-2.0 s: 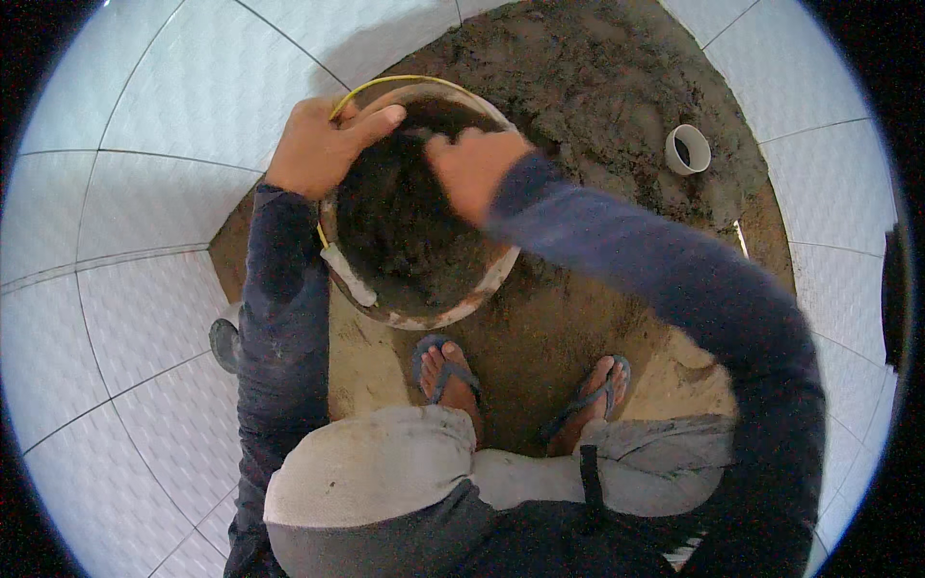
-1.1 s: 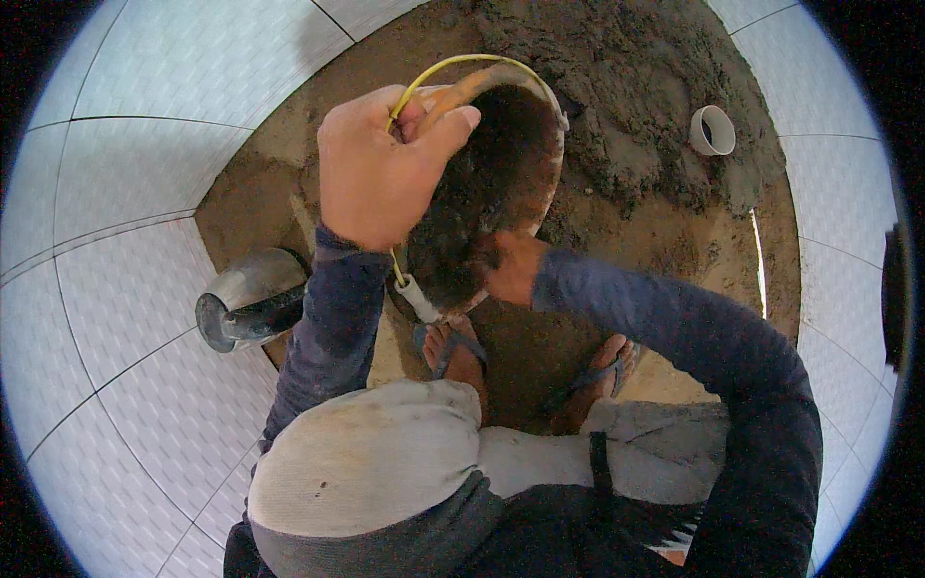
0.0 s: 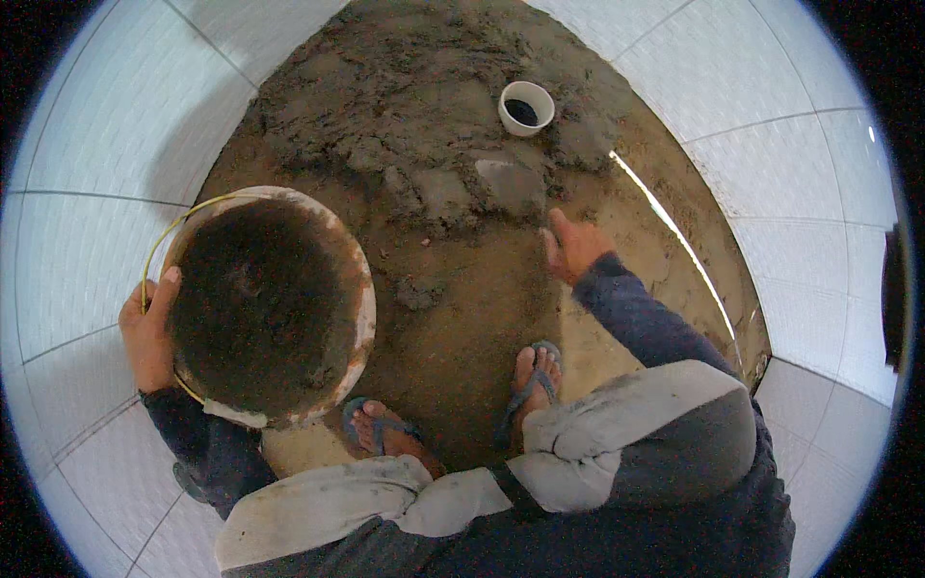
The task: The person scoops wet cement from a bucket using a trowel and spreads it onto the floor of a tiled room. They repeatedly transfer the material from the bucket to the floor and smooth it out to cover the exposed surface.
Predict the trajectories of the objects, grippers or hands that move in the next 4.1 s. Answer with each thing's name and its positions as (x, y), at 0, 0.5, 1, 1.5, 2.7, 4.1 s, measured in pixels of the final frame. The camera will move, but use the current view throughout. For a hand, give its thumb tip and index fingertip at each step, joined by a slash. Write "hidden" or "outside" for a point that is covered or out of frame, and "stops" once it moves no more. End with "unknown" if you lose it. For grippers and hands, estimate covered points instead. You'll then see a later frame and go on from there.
cement bucket with yellow handle: (269, 306) (271, 300) (264, 308) (264, 306) (240, 280) (324, 246)
pointed metal trowel: (529, 202) (578, 191) (572, 178) (605, 124) (608, 145) (301, 264)
left hand: (171, 270)/(163, 310) (156, 319)/(173, 288) (162, 332)/(163, 306) (208, 380)/(165, 341) (165, 345)/(140, 290) (263, 204)/(286, 151)
right hand: (546, 238)/(553, 217) (580, 219)/(581, 210) (582, 199)/(591, 191) (613, 135)/(618, 124) (634, 181)/(628, 165) (345, 316)/(333, 289)

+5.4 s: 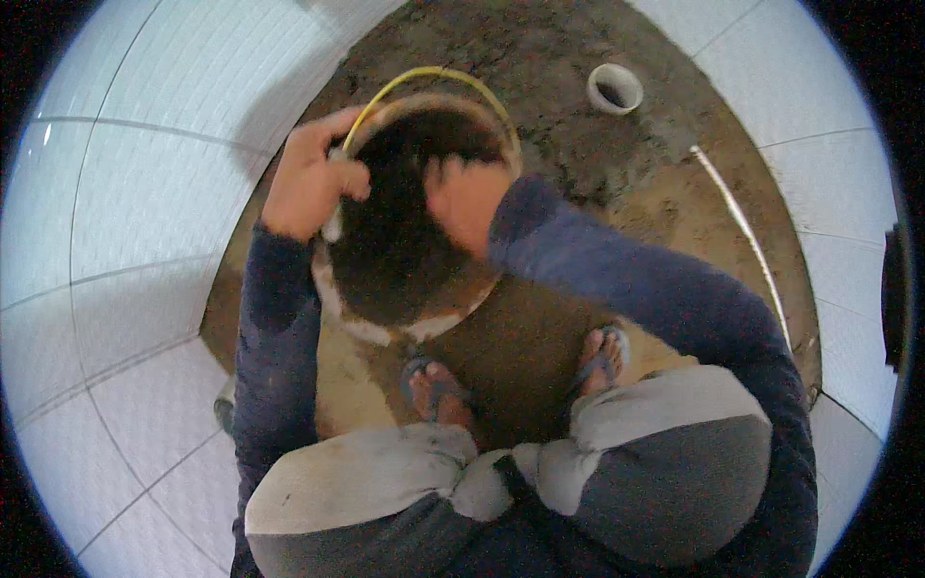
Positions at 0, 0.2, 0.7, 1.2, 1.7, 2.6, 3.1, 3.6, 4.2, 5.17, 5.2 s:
cement bucket with yellow handle: (412, 220) (428, 222) (438, 245) (453, 241) (379, 230) (381, 220) (438, 193) (429, 202) (414, 236) (375, 236) (372, 237)
pointed metal trowel: (431, 162) (449, 209) (465, 231) (441, 297) (559, 271) (621, 203) (644, 189) (588, 238) (515, 297) (656, 179) (658, 177)
left hand: (357, 181)/(386, 122) (369, 192)/(395, 128) (412, 241)/(420, 166) (412, 238)/(420, 162) (299, 200)/(301, 159) (296, 241)/(294, 178) (356, 157)/(370, 113) (381, 214)/(369, 147) (342, 209)/(333, 171) (281, 217)/(284, 190) (279, 217)/(283, 190)
right hand: (445, 203)/(448, 193) (472, 231)/(472, 221) (479, 267)/(479, 247) (459, 313)/(450, 295) (608, 312)/(588, 293) (639, 243)/(645, 221) (622, 212)/(635, 171) (405, 262)/(408, 249) (554, 330)/(546, 336) (660, 202)/(667, 195) (664, 200)/(670, 193)

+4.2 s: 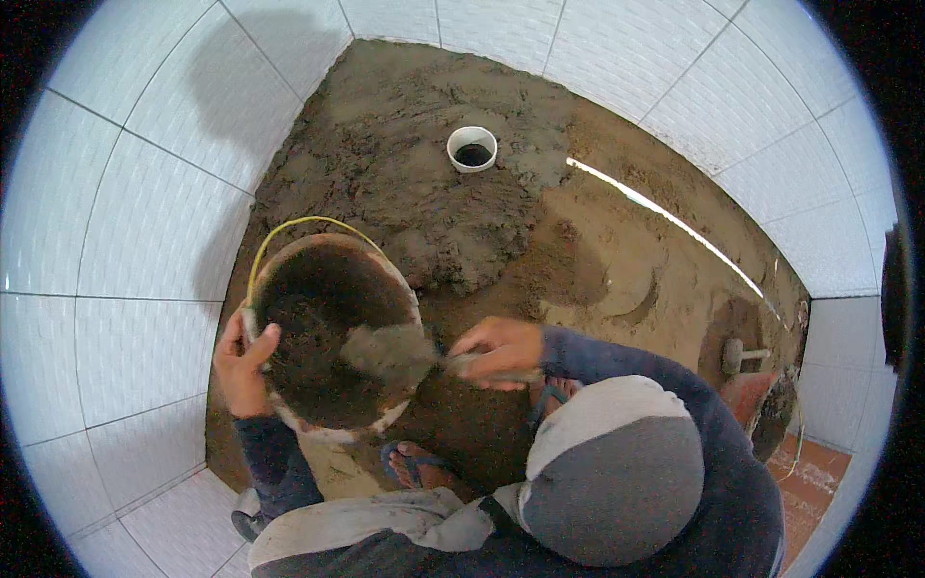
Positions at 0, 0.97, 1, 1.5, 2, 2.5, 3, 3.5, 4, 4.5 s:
cement bucket with yellow handle: (332, 335) (309, 342) (308, 343) (313, 334) (324, 323) (522, 205) (690, 256) (590, 217) stops
pointed metal trowel: (426, 358) (542, 201) (545, 198) (549, 170) (533, 194) (692, 230) (742, 121) (378, 168) (362, 153) (313, 165)
left hand: (271, 330)/(260, 302) (234, 346)/(232, 323) (233, 346)/(231, 324) (241, 335)/(236, 319) (254, 322)/(249, 305) (456, 203)/(446, 127) (649, 236)/(625, 212) unknown
right hand: (466, 375)/(467, 380) (552, 221)/(559, 211) (555, 217)/(563, 207) (554, 181)/(555, 191) (554, 201)/(562, 217) (675, 256)/(670, 255) (749, 159)/(733, 145) (409, 174)/(402, 159) (362, 166)/(367, 175) (318, 176)/(325, 174)

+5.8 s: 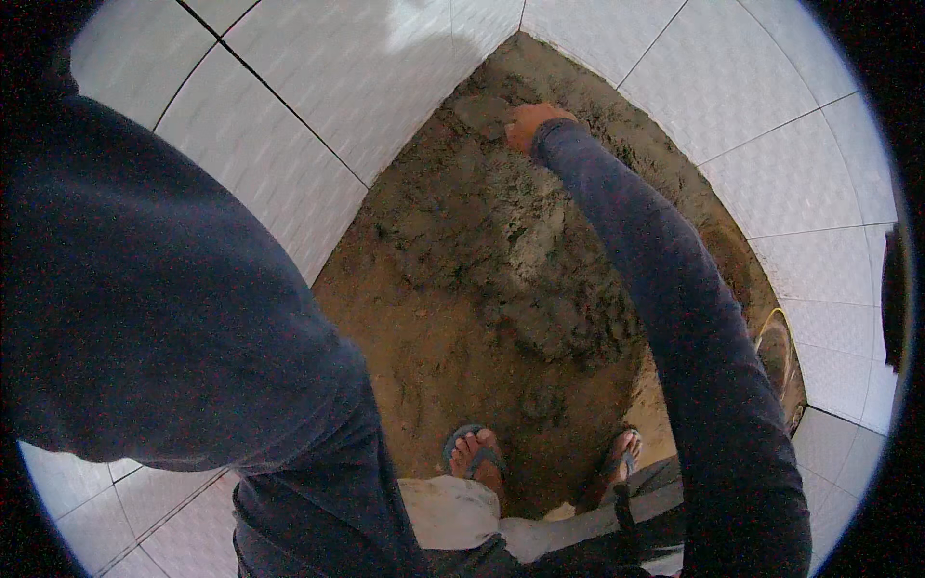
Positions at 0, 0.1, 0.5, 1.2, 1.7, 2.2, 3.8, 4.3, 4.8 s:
cement bucket with yellow handle: (776, 361) (776, 361) (776, 361) (776, 361) (744, 424) outside hidden hidden hidden
pointed metal trowel: (497, 120) (500, 136) (561, 190) (800, 374) (763, 439) hidden (793, 282) (825, 270) (808, 293)
left hand: (93, 434)/(211, 67) (94, 395)/(227, 75) unknown
right hand: (513, 129)/(522, 124) (505, 166)/(510, 156) (559, 217)/(567, 207) (778, 392)/(783, 401) (735, 450)/(730, 458) outside (809, 307)/(791, 287) (834, 308)/(817, 280) (818, 314)/(801, 295)

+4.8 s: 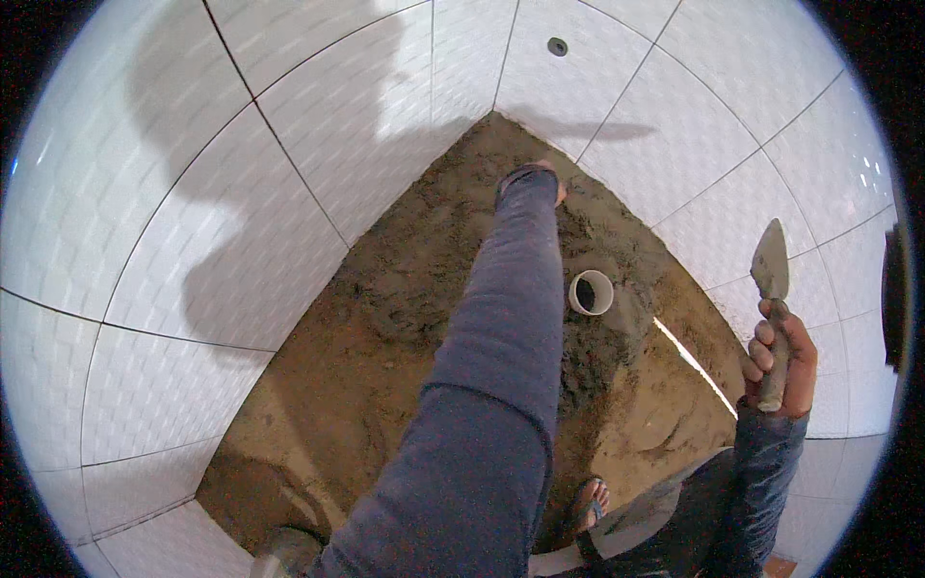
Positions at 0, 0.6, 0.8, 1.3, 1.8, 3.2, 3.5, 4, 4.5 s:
pointed metal trowel: (773, 296) (760, 298) (758, 288) (745, 294) (752, 306) (812, 355) (799, 347) (788, 344) (787, 334)
left hand: (553, 198)/(545, 187) (547, 207)/(540, 194) (515, 184)/(508, 182) (527, 193)/(520, 189) (533, 193)/(524, 185) (532, 57)/(526, 58) (540, 42)/(528, 41) stops
right hand: (785, 311)/(767, 300) (769, 308)/(753, 303) (767, 300)/(750, 294) (755, 313)/(739, 303) (762, 334)/(739, 321) (813, 380)/(798, 370) (803, 372)/(786, 365) (789, 369)/(770, 361) (787, 354)/(767, 347)

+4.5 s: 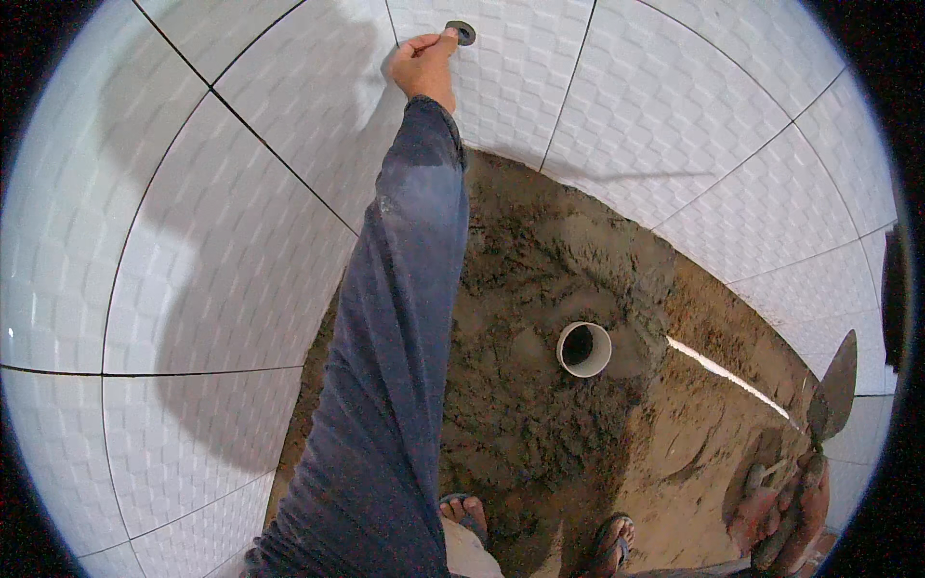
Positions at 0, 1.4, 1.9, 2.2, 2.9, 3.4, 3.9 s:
left hand: (451, 37)/(438, 38) (450, 56)/(450, 37) (485, 83)/(462, 49) (487, 78)/(469, 48) (491, 77)/(475, 49) (481, 81)/(457, 48) (461, 69)/(437, 33)
right hand: (811, 477)/(795, 444) (809, 481)/(801, 458) (821, 480)/(811, 451) (813, 483)/(804, 452) (807, 487)/(803, 462) (807, 491)/(805, 465) (807, 498)/(801, 479)

